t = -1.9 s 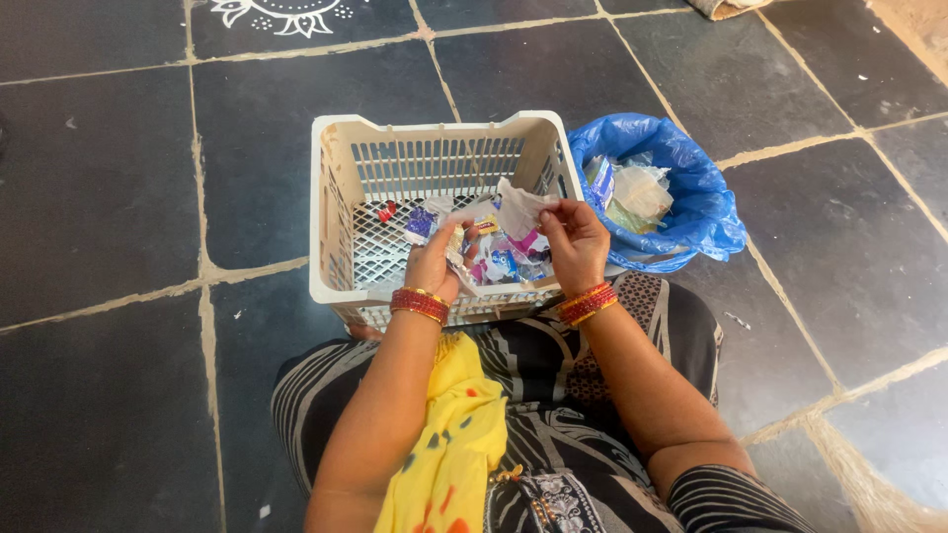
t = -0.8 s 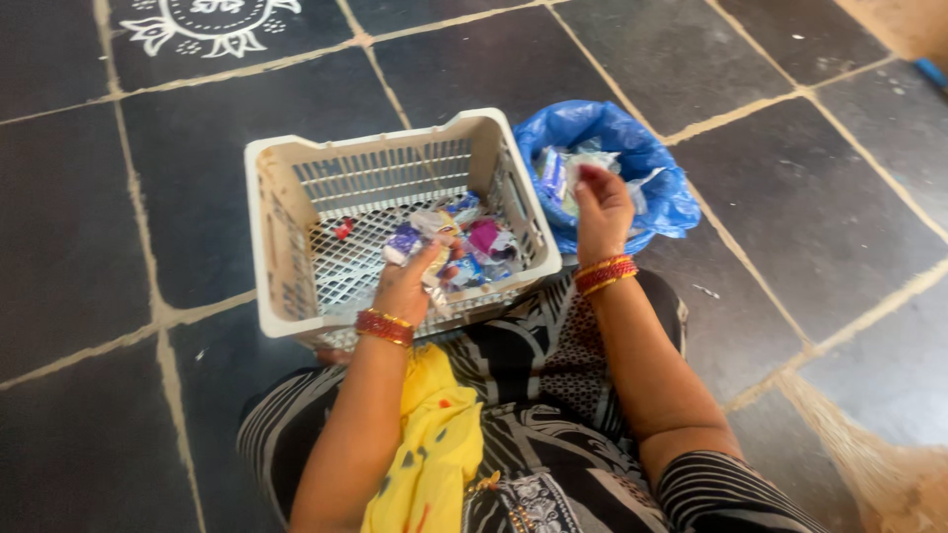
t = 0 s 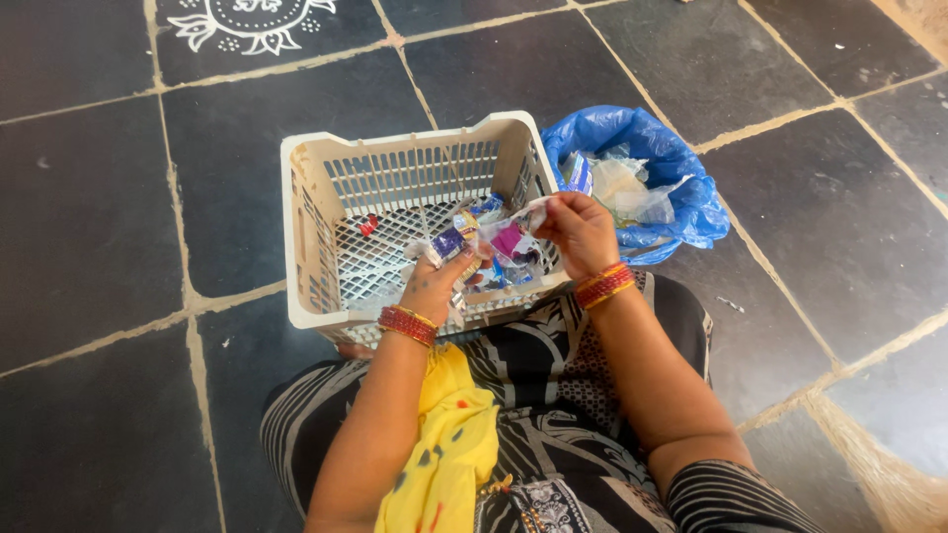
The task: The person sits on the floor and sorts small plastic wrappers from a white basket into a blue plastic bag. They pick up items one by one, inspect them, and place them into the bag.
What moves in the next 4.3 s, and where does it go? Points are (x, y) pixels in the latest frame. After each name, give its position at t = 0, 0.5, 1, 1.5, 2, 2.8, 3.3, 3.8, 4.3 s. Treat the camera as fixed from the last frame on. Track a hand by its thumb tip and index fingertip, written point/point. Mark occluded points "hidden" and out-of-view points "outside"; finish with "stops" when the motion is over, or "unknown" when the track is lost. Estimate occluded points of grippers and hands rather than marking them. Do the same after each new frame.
small clear plastic strip: (518, 219) (687, 168) hidden hidden hidden hidden hidden hidden hidden
purple and silver wrapper: (446, 243) (438, 240) (428, 232) (455, 241) (483, 224) (595, 180) (589, 198) stops
blue and silver wrapper strip: hidden hidden (460, 294) (476, 304) (477, 319) (479, 320) (503, 247) (576, 174) (576, 174)
thin white plastic scrap: hidden hidden hidden hidden (501, 340) (501, 340) (501, 340) (501, 340) (477, 335)
left hand: (468, 250)/(475, 244) (465, 247)/(473, 240) (451, 235)/(470, 228) (468, 251)/(474, 222) (475, 260)/(481, 242) (482, 291)/(476, 285) (482, 269)/(477, 258) (472, 261)/(470, 255) (458, 250)/(458, 244)
right hand: (557, 201)/(551, 201) (711, 168)/(710, 165) (531, 228)/(530, 217) (472, 265)/(471, 238) (504, 237)/(496, 237) (589, 207)/(586, 199) (519, 248)/(516, 237) (587, 225)/(588, 216) (511, 348)/(505, 336)

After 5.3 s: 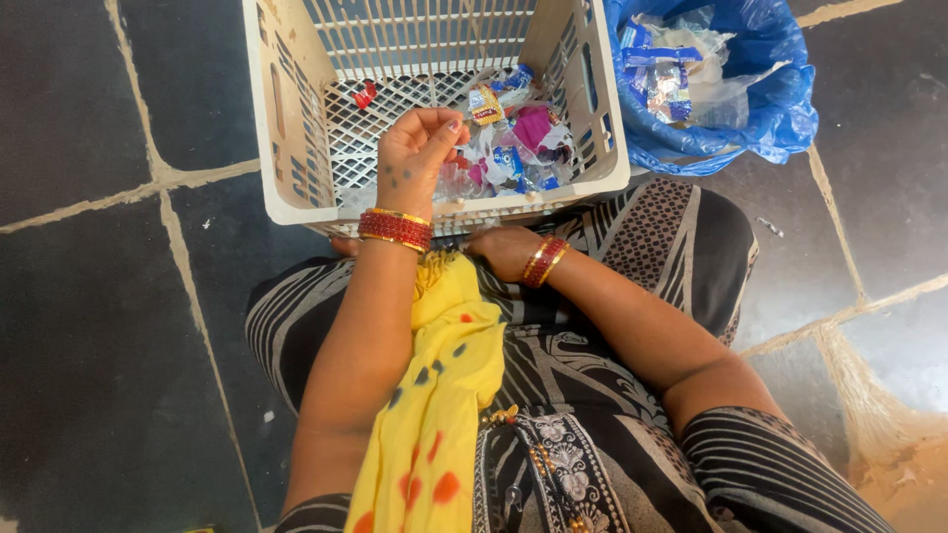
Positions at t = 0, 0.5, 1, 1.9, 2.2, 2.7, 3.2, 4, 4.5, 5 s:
thin white plastic scrap: (526, 225) (540, 205) hidden hidden hidden hidden hidden hidden hidden hidden
crumpled whitish wrapper with orange tip: hidden hidden hidden hidden hidden hidden hidden (511, 166) (590, 138) (700, 107)
left hand: (454, 123)/(456, 121) (459, 123)/(459, 120) (460, 127)/(459, 123) (434, 127)/(426, 108) (438, 120)/(432, 101) (439, 124)/(428, 103) (445, 119)/(475, 110) (462, 142)/(462, 122) (453, 143)/(457, 132) (468, 142)/(475, 129)
right hand: (493, 258)/(466, 251) (575, 214)/(557, 206) (602, 191)/(598, 183) (488, 143)/(481, 117) (482, 166)/(482, 121) (488, 108)/(479, 89) (462, 164)/(447, 145) (521, 168)/(528, 146) (618, 149)/(615, 138) (633, 144)/(646, 112)

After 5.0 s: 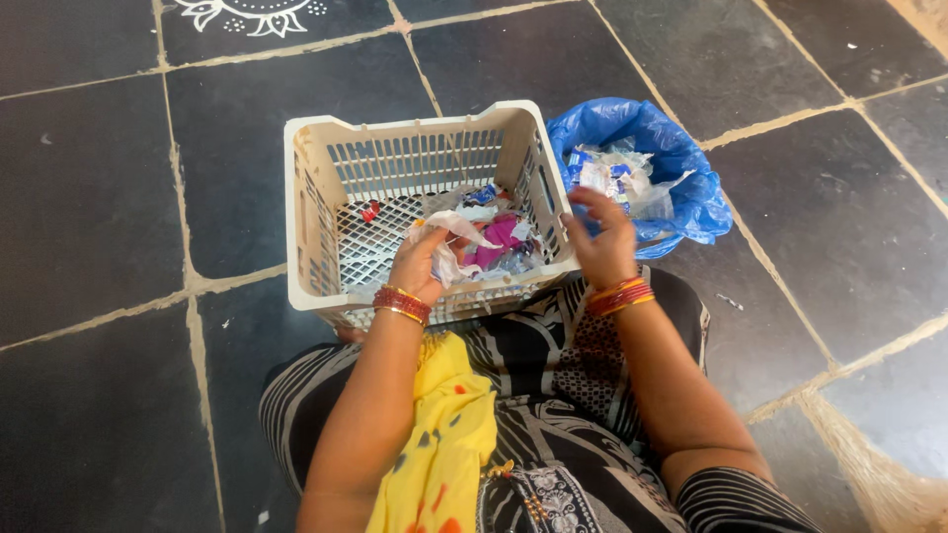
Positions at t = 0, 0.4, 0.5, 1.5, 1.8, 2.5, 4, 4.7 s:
translucent plastic scrap: (462, 228) (460, 239) (460, 241) (592, 189) (594, 192) hidden hidden hidden
long white plastic strip: (449, 266) (451, 268) (452, 268) (457, 272) (476, 248) (510, 246) (604, 195) hidden
small white and blue wrapper: hidden hidden hidden hidden hidden hidden (469, 248) (553, 197)
left hand: (443, 228)/(449, 219) (458, 237)/(466, 226) (456, 237)/(465, 225) (458, 235)/(463, 226) (475, 251)/(482, 242) (464, 239)/(475, 238) (463, 239)/(468, 220) (456, 235)/(457, 224)
right hand: (566, 219)/(571, 195) (492, 251)/(494, 239) (498, 253)/(501, 245) (595, 202)/(598, 185) (489, 255)/(492, 237) (554, 207)/(545, 211) (473, 254)/(481, 232) (575, 210)/(579, 206)

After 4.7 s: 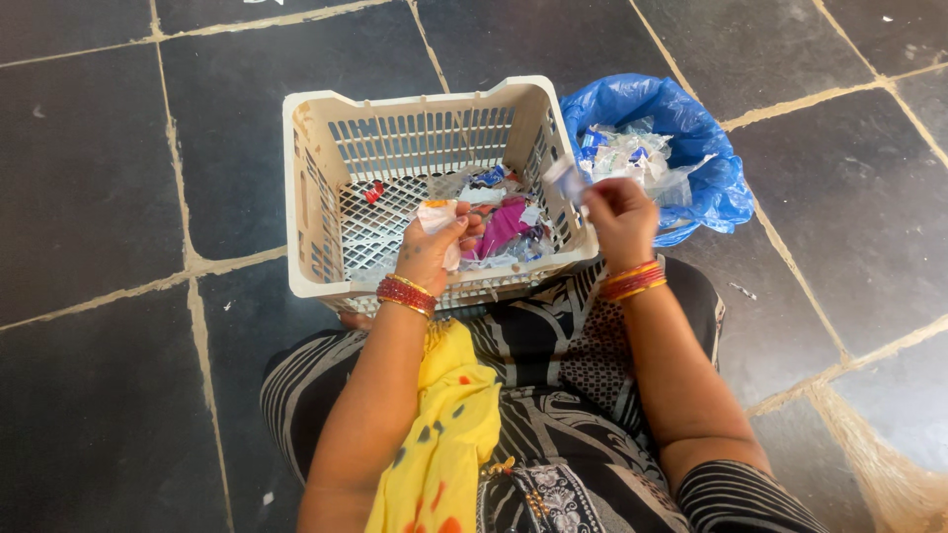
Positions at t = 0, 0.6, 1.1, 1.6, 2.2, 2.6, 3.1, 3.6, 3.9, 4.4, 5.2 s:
white and orange wrapper: (438, 221) (543, 176) (633, 138) (602, 173) stops
whitish plastic piece: hidden hidden hidden hidden hidden hidden (450, 180) (484, 216) (468, 207) (476, 220) (567, 139)
clear printed wrapper strip: hidden hidden hidden hidden hidden hidden hidden hidden hidden (485, 236) (457, 216)
left hand: (463, 219)/(464, 207) (491, 255)/(510, 246) (460, 222)/(473, 215) (379, 203)/(371, 190) (377, 192)/(373, 178) (384, 187)/(382, 174) (394, 201)/(383, 184) (522, 250)/(480, 178) (474, 205)/(463, 189) (461, 208)/(460, 199) (456, 205)/(455, 201)
right hand: (588, 193)/(593, 189) (497, 246)/(493, 227) (643, 175)/(649, 157) (493, 203)/(488, 197) (471, 215)/(419, 174) (440, 215)/(439, 211) (458, 188)/(451, 164) (479, 235)/(475, 206) (478, 239)/(478, 185) (490, 203)/(491, 188) (579, 146)/(583, 137)

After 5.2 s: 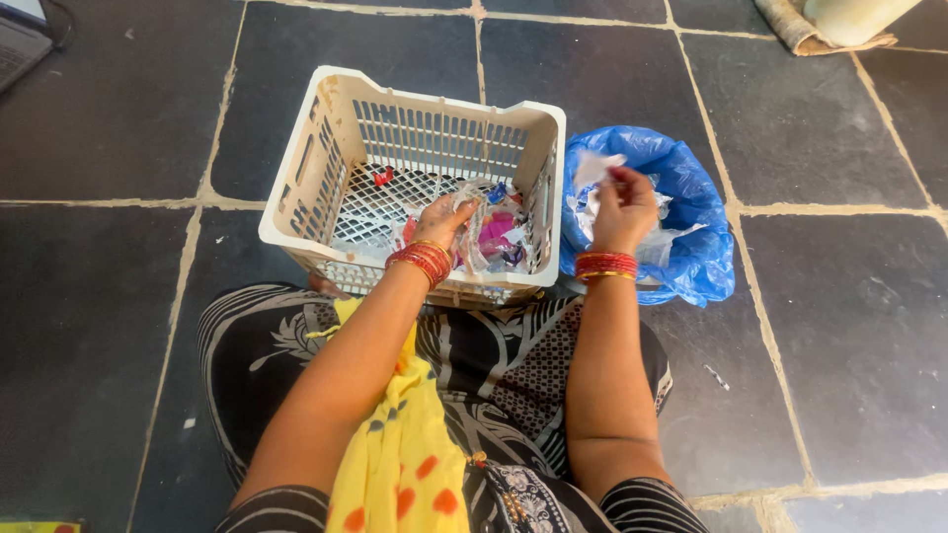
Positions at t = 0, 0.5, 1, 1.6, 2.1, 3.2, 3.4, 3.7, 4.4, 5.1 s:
clear printed wrapper strip: (471, 215) (477, 211) (530, 175) (610, 175) (610, 175) (610, 175) (610, 175) (610, 175) hidden hidden
translucent plastic film: hidden hidden (472, 214) (487, 222) (515, 223) (606, 217) (606, 217) hidden hidden hidden
clear plastic film: hidden hidden hidden hidden hidden (497, 234) (503, 226) (519, 222) (598, 165) (614, 183)
left hand: (473, 204)/(475, 202) (478, 210)/(478, 199) (484, 216)/(487, 205) (489, 222)/(504, 217) (505, 237)/(515, 237) (499, 237)/(509, 211) (489, 240)/(507, 215) (494, 226)/(506, 219) (481, 209)/(490, 214) (477, 201)/(490, 203)
right hand: (605, 177)/(611, 169) (482, 229)/(496, 209) (539, 202)/(537, 190) (530, 208)/(537, 193) (534, 206)/(535, 201) (510, 226)/(511, 216) (523, 219)/(527, 215) (553, 209)/(556, 204) (611, 193)/(620, 181) (469, 243)/(488, 219)

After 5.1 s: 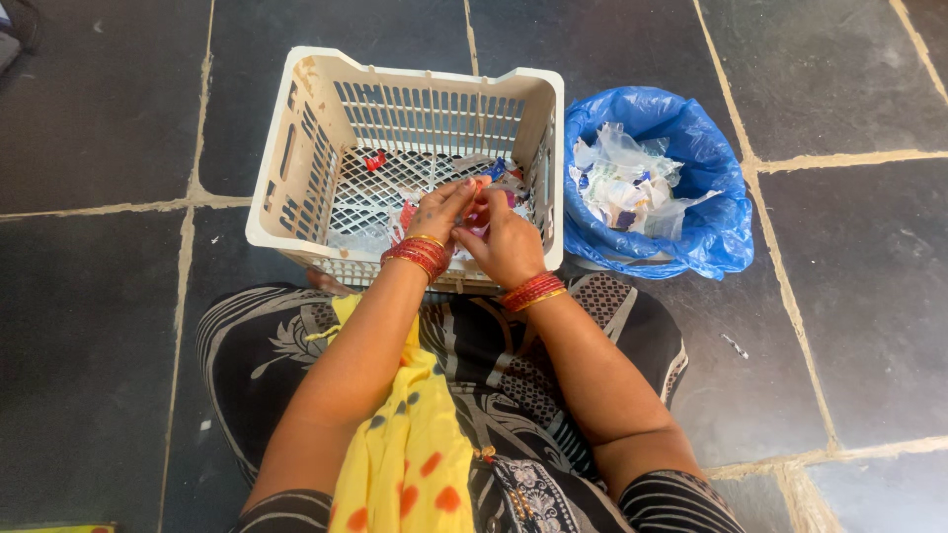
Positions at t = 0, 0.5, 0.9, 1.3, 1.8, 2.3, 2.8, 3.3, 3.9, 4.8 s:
small clear and orange wrapper: (478, 187) (478, 193) (514, 193) (557, 179) (624, 158) hidden hidden hidden hidden hidden
small translucent white scrap: hidden hidden (468, 220) (471, 224) (470, 225) (606, 152) (622, 159) hidden hidden hidden
bunch of blue and silver wrappers: hidden hidden hidden hidden hidden (508, 225) (508, 225) (528, 225) (513, 216) (517, 191)
left hand: (468, 182)/(483, 183) (463, 180)/(485, 188) (476, 224)/(493, 185) (479, 201)/(494, 182) (466, 179)/(486, 170) (488, 208)/(502, 202) (480, 203)/(488, 199) (505, 268)/(536, 201) (487, 229)/(499, 205) (505, 198)/(509, 190)
right hand: (464, 229)/(481, 201) (468, 226)/(474, 208) (524, 193)/(525, 184) (614, 171)/(644, 142) (479, 229)/(482, 209) (618, 165)/(627, 159) (593, 194)/(604, 185) (616, 181)/(621, 168) (607, 181)/(612, 170) (520, 214)/(531, 182)

